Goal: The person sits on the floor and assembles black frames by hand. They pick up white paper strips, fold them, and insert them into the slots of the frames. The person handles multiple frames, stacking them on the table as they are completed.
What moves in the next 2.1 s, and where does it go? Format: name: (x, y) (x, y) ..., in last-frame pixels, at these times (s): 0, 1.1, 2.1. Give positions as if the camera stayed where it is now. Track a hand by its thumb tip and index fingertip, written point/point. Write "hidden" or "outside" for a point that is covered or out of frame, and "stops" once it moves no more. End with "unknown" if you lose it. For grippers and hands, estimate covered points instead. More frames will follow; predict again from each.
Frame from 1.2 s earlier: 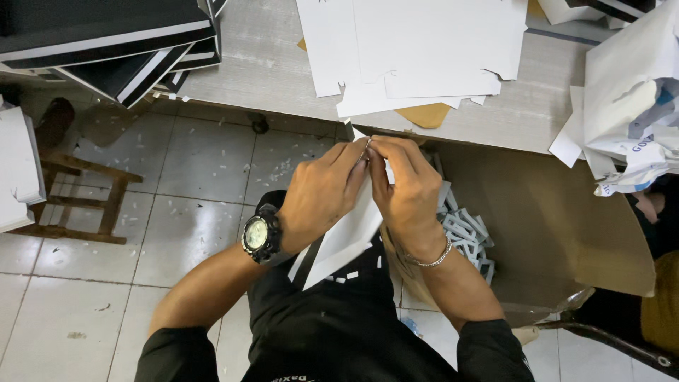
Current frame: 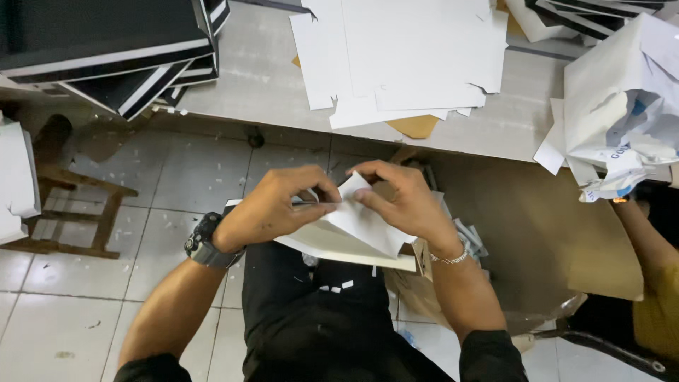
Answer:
black and white cardboard frame blank: (345, 228) (340, 210) (332, 198)
left hand: (331, 208)/(339, 199) (342, 187)/(349, 172) (355, 201)/(355, 174)
right hand: (354, 192)/(349, 170) (361, 204)/(364, 182) (371, 191)/(367, 179)

